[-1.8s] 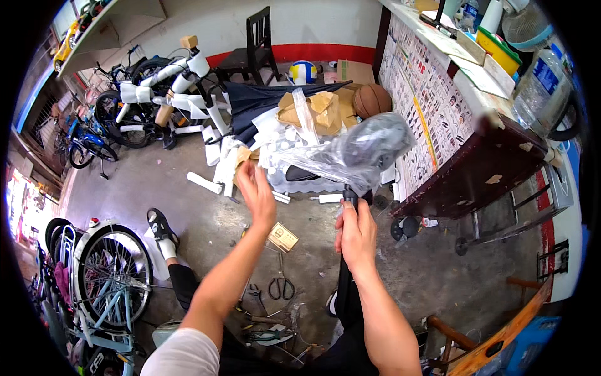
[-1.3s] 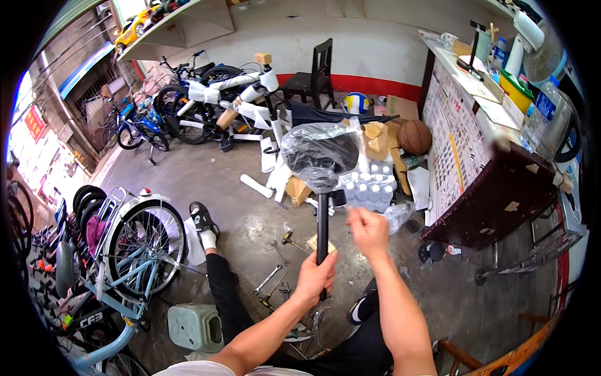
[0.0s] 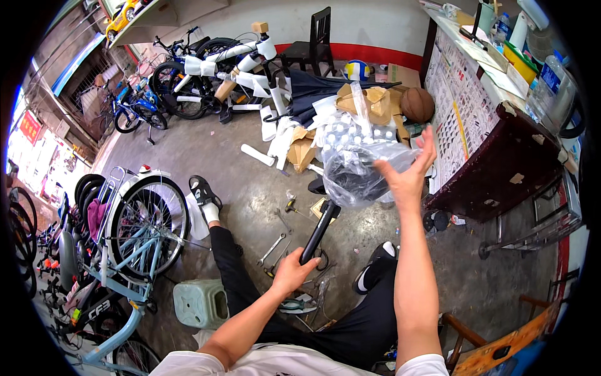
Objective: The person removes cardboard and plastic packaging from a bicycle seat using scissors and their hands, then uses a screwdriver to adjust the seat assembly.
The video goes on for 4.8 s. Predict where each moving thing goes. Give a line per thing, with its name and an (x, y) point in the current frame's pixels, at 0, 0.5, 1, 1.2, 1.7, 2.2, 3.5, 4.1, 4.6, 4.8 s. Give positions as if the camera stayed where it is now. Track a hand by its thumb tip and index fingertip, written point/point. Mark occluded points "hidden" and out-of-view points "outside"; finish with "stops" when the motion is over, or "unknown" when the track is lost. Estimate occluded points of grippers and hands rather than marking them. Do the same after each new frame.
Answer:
black bicycle seat with post: (347, 183) (343, 186) (330, 180) (327, 176) (299, 207) (288, 224) (302, 168) (329, 163) (304, 151) (324, 152)
clear plastic seat bag: (366, 172) (361, 173) (405, 161) (406, 144) (369, 196) (382, 65) (366, 99) stops
left hand: (319, 261)/(310, 265) (313, 262)/(301, 263) (308, 258)/(300, 262) (305, 258)/(299, 262) (288, 270)/(283, 271) (270, 276)/(265, 278) (316, 264)/(305, 273) (311, 243)/(296, 253) (300, 233)/(317, 249) (312, 237)/(330, 258)
right hand: (381, 156)/(430, 130) (369, 165)/(422, 126) (446, 158)/(442, 157) (441, 162)/(439, 162) (357, 203)/(362, 205) (358, 83)/(369, 74) (324, 203)/(304, 197) (313, 200)/(312, 204) (340, 182)/(312, 190) (340, 184)/(309, 194)

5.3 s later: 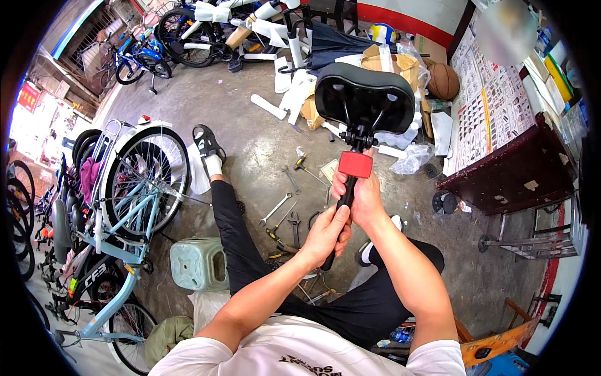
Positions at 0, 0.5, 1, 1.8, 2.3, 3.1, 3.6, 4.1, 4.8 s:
black bicycle seat with post: (363, 111) (385, 103) (442, 132) (448, 151) (445, 146) (422, 92) (416, 95) stops
black and yellow screwdriver: hidden hidden hidden (289, 259) (287, 258) (276, 191) (318, 139) (333, 139) (331, 150)
wooden-handled claw hammer: hidden hidden (303, 255) (306, 269) (324, 239) stops
left hand: (345, 206)/(348, 223) (345, 214)/(351, 227) (287, 260)/(285, 256) (296, 269)/(292, 260) (281, 251)/(269, 255) (279, 199)/(272, 187) (299, 143)/(288, 118) (318, 144)/(304, 115) (320, 163)/(298, 123)
right hand: (370, 149)/(345, 172) (382, 149)/(366, 164) (441, 136)/(426, 133) (452, 140)/(433, 140) (448, 139)/(431, 137) (417, 130)/(397, 138) (425, 135)/(401, 147) (430, 135)/(405, 149) (424, 133)/(403, 155)

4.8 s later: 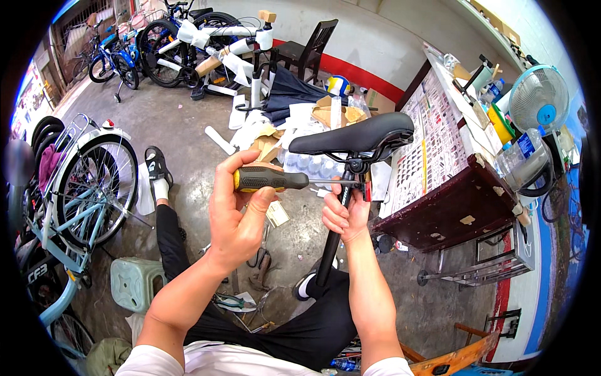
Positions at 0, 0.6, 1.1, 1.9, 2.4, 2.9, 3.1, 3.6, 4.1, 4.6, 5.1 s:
black bicycle seat with post: (357, 143) (362, 142) (364, 143) (337, 138) (337, 139) (329, 138) (328, 139) (314, 141) (324, 140) (332, 140) (324, 154)
black and yellow screwdriver: (280, 180) (283, 184) (295, 194) (239, 179) (236, 180) (228, 181) (227, 178) (219, 178) (225, 178) (230, 181) (241, 222)
left hand: (271, 187)/(256, 154) (275, 193)/(256, 158) (304, 212)/(273, 167) (217, 177)/(218, 161) (207, 176)/(210, 159) (197, 176)/(196, 149) (184, 171)/(195, 148) (183, 175)/(191, 158) (187, 174)/(193, 159) (190, 178)/(198, 162) (209, 214)/(233, 209)
right hand: (360, 175)/(340, 191) (361, 174)/(338, 188) (363, 174)/(339, 190) (335, 183)/(311, 192) (332, 182)/(314, 205) (326, 182)/(310, 211) (322, 186)/(305, 206) (315, 187)/(299, 203) (319, 186)/(304, 205) (328, 183)/(308, 206) (333, 187)/(311, 199)

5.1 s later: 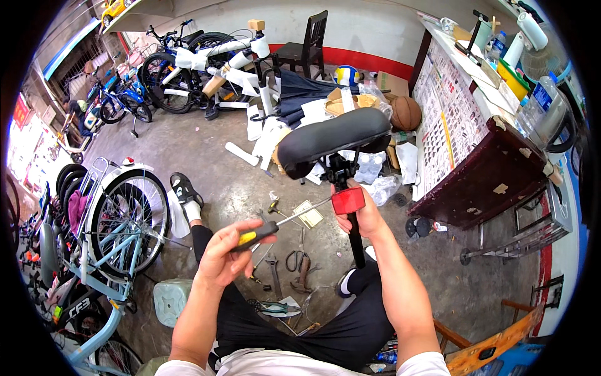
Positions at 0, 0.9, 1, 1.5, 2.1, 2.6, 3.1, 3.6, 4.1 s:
black bicycle seat with post: (335, 149) (376, 173) (374, 172) (364, 173) (366, 172) (363, 177) (364, 180) (365, 174) (354, 175)
black and yellow screwdriver: (265, 230) (268, 264) (266, 264) (258, 258) (260, 258) (261, 254) (259, 265) (259, 254) (267, 252)
left hand: (232, 228)/(255, 219) (267, 267)/(284, 252) (266, 265)/(285, 256) (257, 268)/(271, 248) (259, 262)/(266, 242) (264, 265)/(270, 251) (257, 267)/(277, 261) (261, 266)/(268, 246) (256, 260)/(265, 246)
right hand: (350, 181)/(331, 197) (359, 200)/(343, 211) (353, 202)/(340, 213) (345, 210)/(338, 200) (350, 206)/(342, 198) (347, 210)/(341, 198) (346, 208)/(339, 194) (340, 212)/(339, 192) (348, 198)/(335, 202)

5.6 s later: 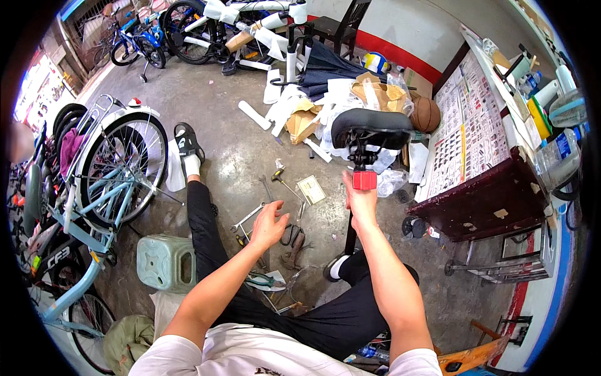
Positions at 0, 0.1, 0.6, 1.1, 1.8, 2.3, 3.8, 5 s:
black bicycle seat with post: (369, 136) (369, 142) (385, 161) (372, 172) (370, 167) (364, 170) (307, 172) (303, 177)
left hand: (286, 216)/(280, 203) (284, 214)/(278, 199) (224, 34)/outside (291, 126)/(295, 118) (299, 107)/(297, 103) (305, 145)/(306, 150) (290, 199)/(278, 180) (280, 192)/(283, 166)
right hand: (342, 174)/(347, 180) (340, 176)/(346, 185) (343, 179)/(350, 188) (336, 191)/(340, 193) (327, 192)/(331, 196) (327, 196)/(331, 196) (346, 184)/(354, 178) (320, 212)/(314, 185)

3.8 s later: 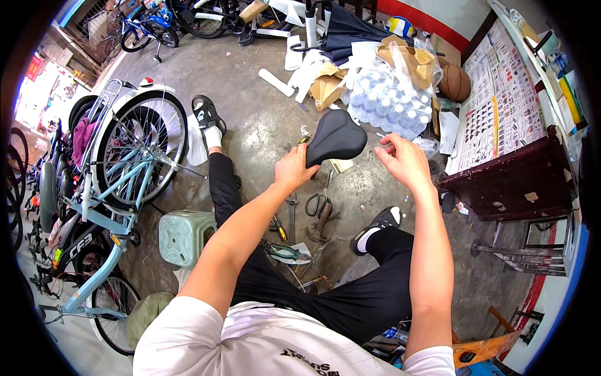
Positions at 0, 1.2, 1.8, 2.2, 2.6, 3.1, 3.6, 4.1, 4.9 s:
black bicycle seat with post: (335, 139) (331, 144) (324, 145) (315, 146) (318, 177) (321, 185) (321, 182) (320, 180) (324, 185)
left hand: (317, 168)/(304, 147) (307, 161)/(310, 133) (321, 176)/(315, 151) (310, 168)/(299, 150) (313, 202)/(295, 184) (316, 213)/(298, 192) (315, 211)/(297, 190) (315, 209)/(297, 188) (323, 214)/(304, 196)
right hand: (378, 151)/(386, 146) (349, 182)/(343, 153) (347, 157)/(345, 135) (329, 165)/(338, 143) (333, 206)/(345, 173) (334, 217)/(344, 180) (333, 214)/(344, 177) (333, 214)/(343, 176) (320, 192)/(342, 171)

